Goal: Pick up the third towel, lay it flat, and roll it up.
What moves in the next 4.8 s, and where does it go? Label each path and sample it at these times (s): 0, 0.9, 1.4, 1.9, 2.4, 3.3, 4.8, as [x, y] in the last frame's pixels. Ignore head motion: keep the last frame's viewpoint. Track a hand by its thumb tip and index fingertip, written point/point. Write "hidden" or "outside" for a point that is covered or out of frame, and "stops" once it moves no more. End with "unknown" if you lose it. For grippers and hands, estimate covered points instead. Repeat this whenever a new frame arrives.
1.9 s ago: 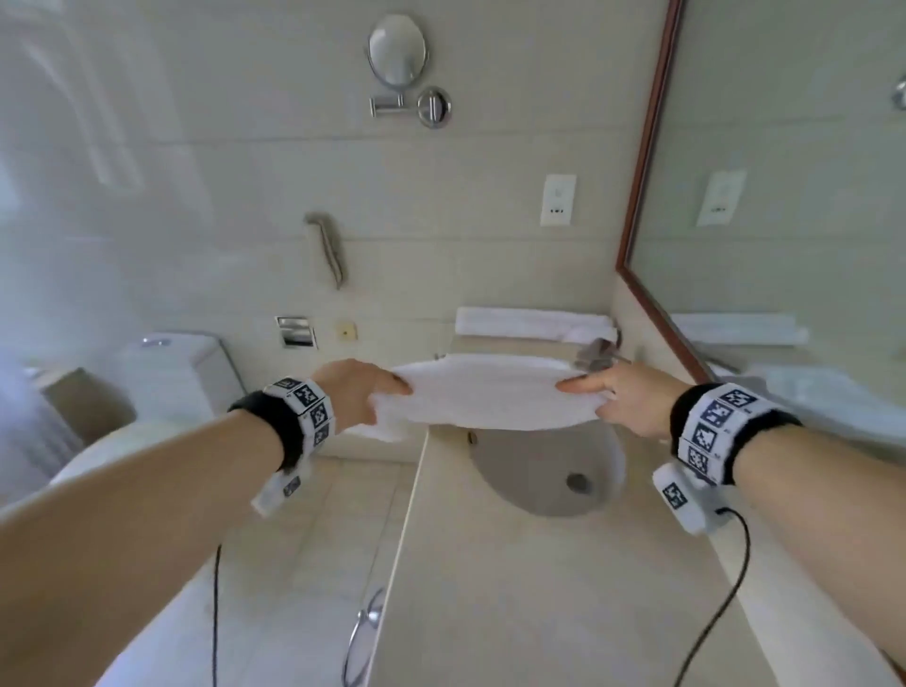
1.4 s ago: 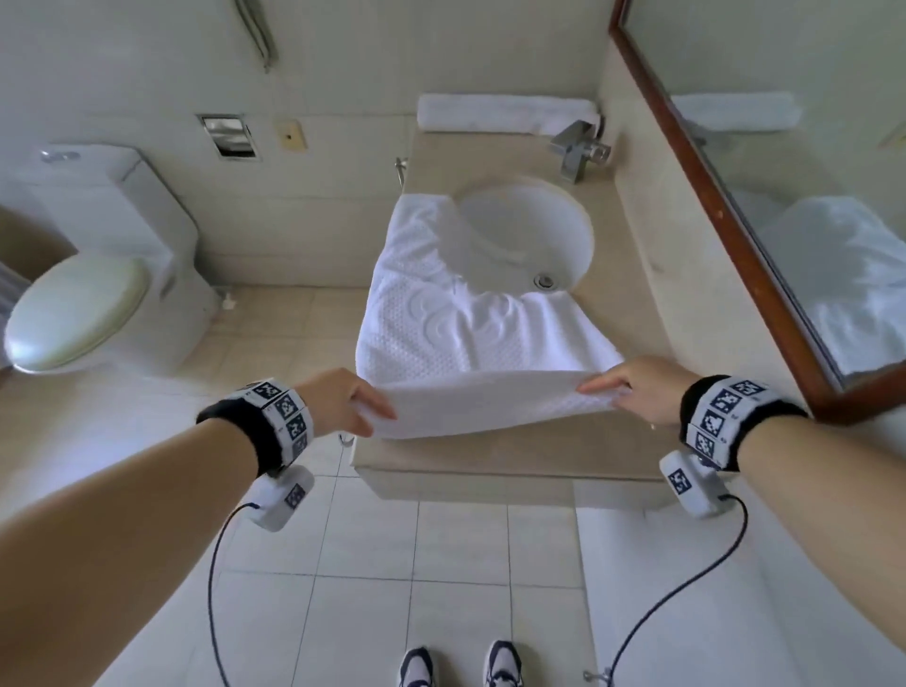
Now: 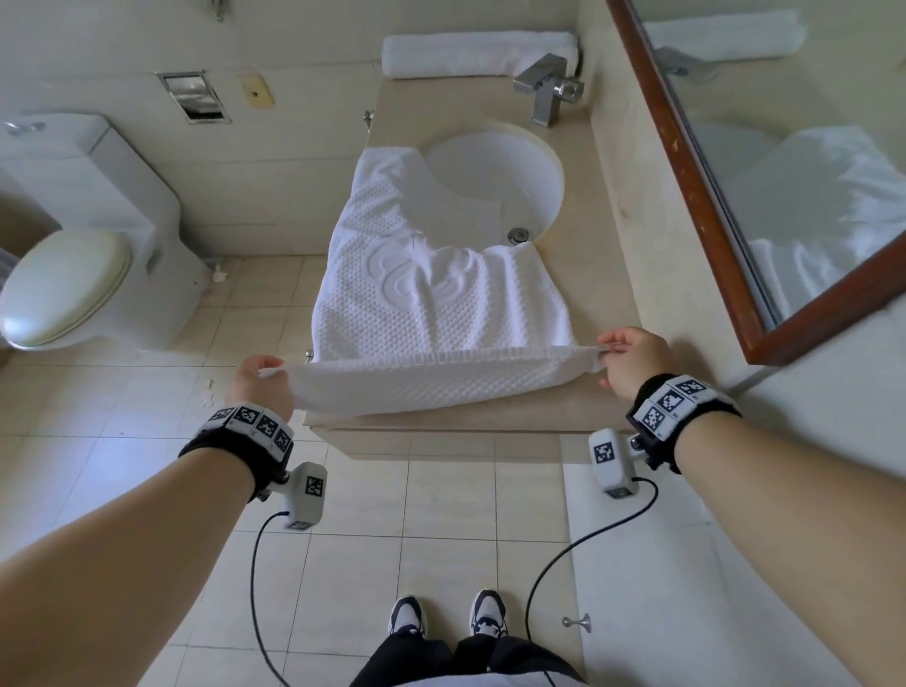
white textured towel: [432, 297] [412, 294] [409, 283] [414, 284] [439, 299] [430, 311] [423, 295]
left hand: [275, 379]/[284, 363] [252, 375]/[258, 364] [263, 342]/[265, 331] [372, 361]/[363, 331] [392, 386]/[385, 346] [345, 414]/[353, 375] [343, 380]/[344, 336]
right hand: [609, 354]/[600, 342] [615, 324]/[612, 315] [569, 291]/[572, 284] [493, 350]/[512, 324] [522, 382]/[543, 349] [558, 389]/[561, 379] [534, 379]/[530, 347]

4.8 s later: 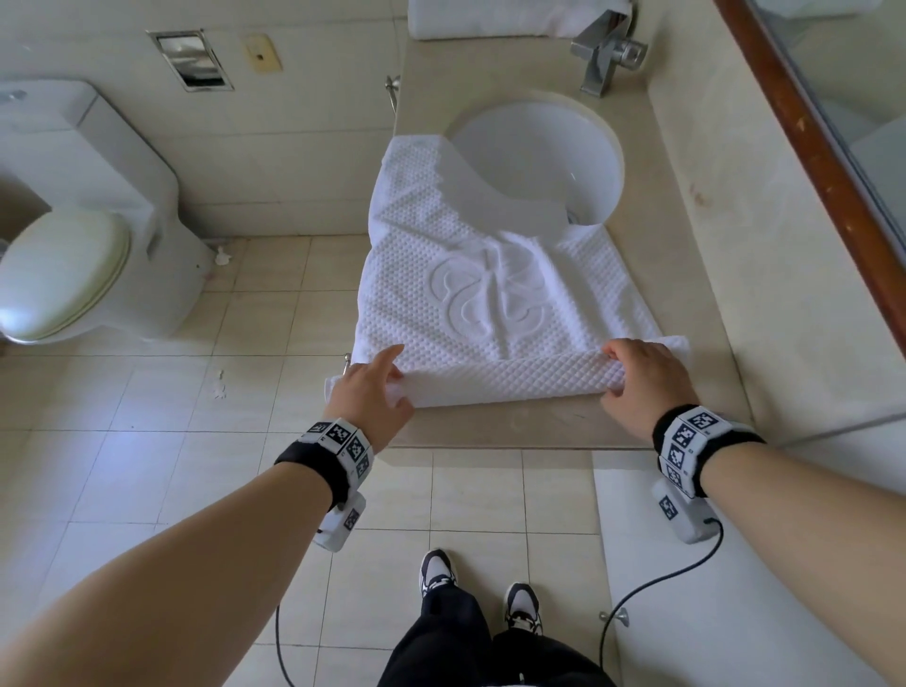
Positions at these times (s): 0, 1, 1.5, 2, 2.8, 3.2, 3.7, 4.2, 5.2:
white textured towel: [488, 297] [496, 329] [489, 325] [494, 322] [503, 325] [502, 322] [501, 320] [496, 330] [506, 327]
left hand: [402, 395]/[400, 345] [384, 407]/[389, 374] [395, 403]/[399, 360] [402, 413]/[398, 372] [395, 400]/[408, 349] [424, 423]/[406, 374] [419, 411]/[407, 368] [415, 397]/[409, 354] [410, 389]/[418, 342]
right hand: [614, 392]/[608, 356] [620, 402]/[624, 379] [611, 414]/[606, 389] [606, 417]/[610, 381] [602, 398]/[609, 357] [599, 422]/[595, 380] [593, 418]/[590, 378] [581, 418]/[594, 376] [586, 403]/[577, 374]

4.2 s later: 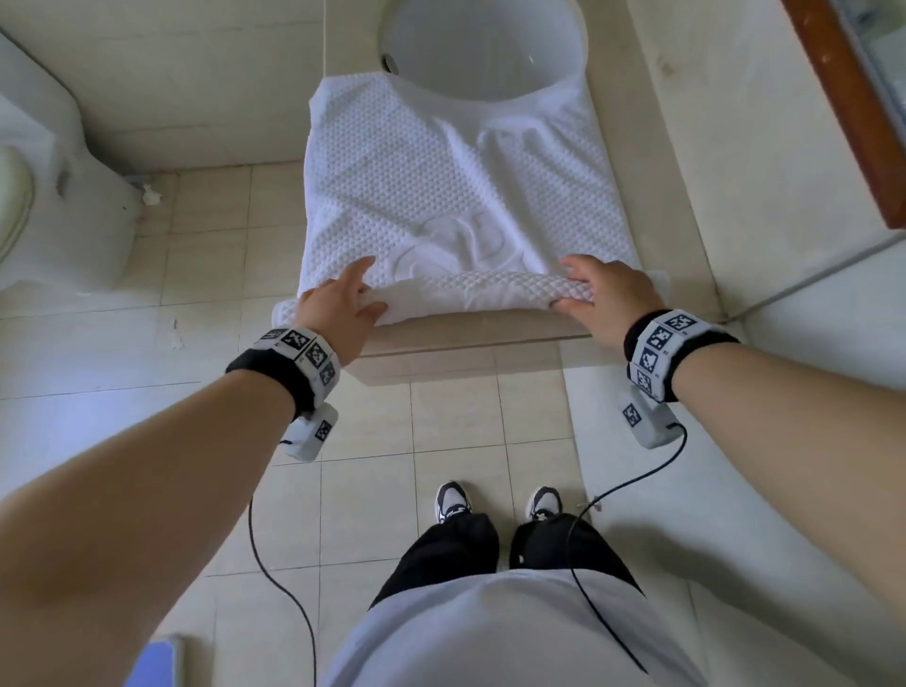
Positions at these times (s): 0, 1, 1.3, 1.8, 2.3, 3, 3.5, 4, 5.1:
white textured towel: [460, 220] [471, 214] [472, 215] [469, 218] [475, 233] [473, 227] [474, 231] [472, 230] [474, 238]
left hand: [381, 300]/[370, 256] [375, 292]/[378, 240] [401, 319]/[384, 266] [396, 316]/[390, 269] [398, 328]/[387, 278] [398, 299]/[406, 253] [407, 348]/[405, 299] [398, 313]/[402, 278] [404, 281]/[412, 248]
right hand: [553, 305]/[564, 263] [557, 288]/[547, 260] [547, 322]/[552, 275] [541, 315]/[549, 270] [543, 318]/[557, 271] [536, 290]/[548, 254] [536, 333]/[532, 296] [538, 312]/[523, 268] [529, 277]/[525, 235]

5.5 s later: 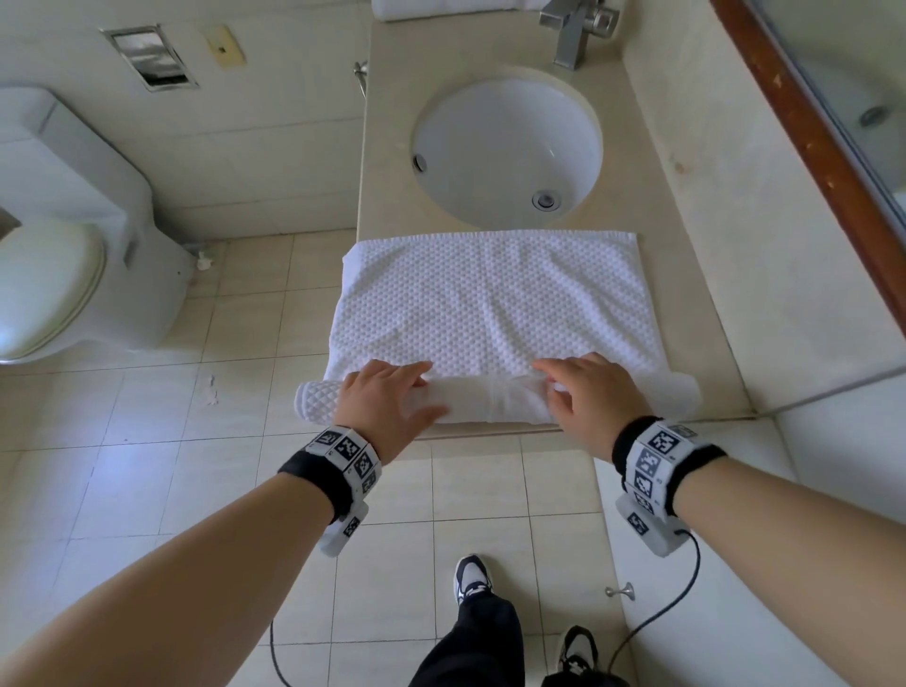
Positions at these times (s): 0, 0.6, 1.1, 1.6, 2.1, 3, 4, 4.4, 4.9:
left hand: [442, 401]/[429, 363] [438, 404]/[426, 366] [437, 398]/[426, 367] [441, 368]/[440, 335] [438, 353]/[444, 332] [447, 398]/[448, 351] [453, 365]/[460, 335] [447, 387]/[454, 343] [453, 358]/[458, 326]
right hand: [550, 392]/[536, 366] [535, 412]/[538, 378] [534, 409]/[540, 367] [526, 376]/[541, 339] [524, 405]/[531, 356] [520, 392]/[524, 346] [519, 399]/[513, 359] [512, 366]/[507, 341] [517, 368]/[524, 338]

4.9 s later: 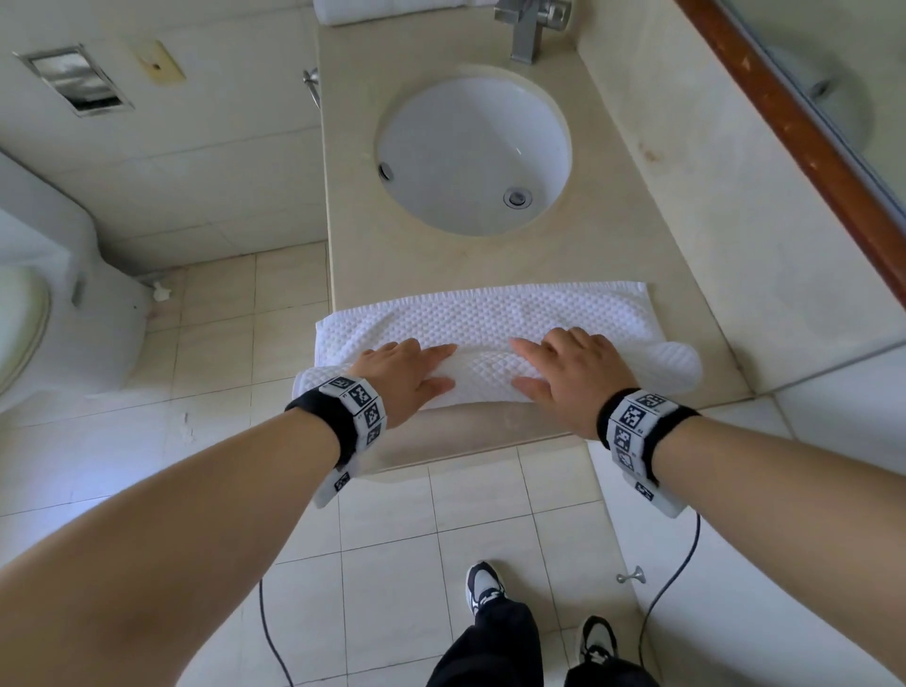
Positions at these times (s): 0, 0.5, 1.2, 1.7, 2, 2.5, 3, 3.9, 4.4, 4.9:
white textured towel: [488, 354] [483, 349] [485, 332] [485, 321] [482, 314] [484, 308] [482, 303] [483, 287] [429, 278] [275, 197]
left hand: [450, 375]/[450, 340] [450, 366]/[444, 325] [455, 350]/[447, 305] [452, 327]/[453, 298] [455, 334]/[448, 286] [461, 322]/[452, 277] [456, 302]/[446, 271] [462, 308]/[436, 255] [403, 299]/[384, 246] [246, 207]/[255, 164]
right hand: [518, 379]/[520, 346] [504, 379]/[504, 338] [494, 338]/[493, 312] [509, 354]/[501, 310] [499, 329]/[490, 292] [491, 312]/[483, 287] [505, 327]/[491, 286] [493, 295]/[500, 254] [437, 285]/[448, 245] [268, 201]/[307, 167]

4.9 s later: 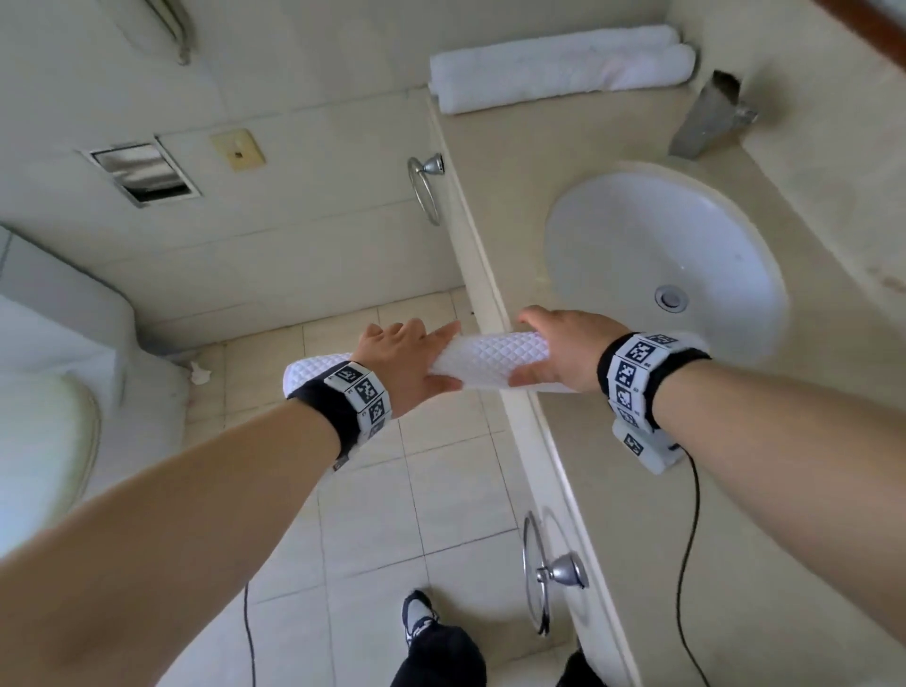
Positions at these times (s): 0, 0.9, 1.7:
white textured towel: [493, 361] [550, 29] [543, 26]
left hand: [461, 376]/[454, 316] [527, 48]/[521, 11] [490, 45]/[484, 9]
right hand: [505, 379]/[519, 317] [556, 40]/[579, 6] [532, 33]/[550, 0]

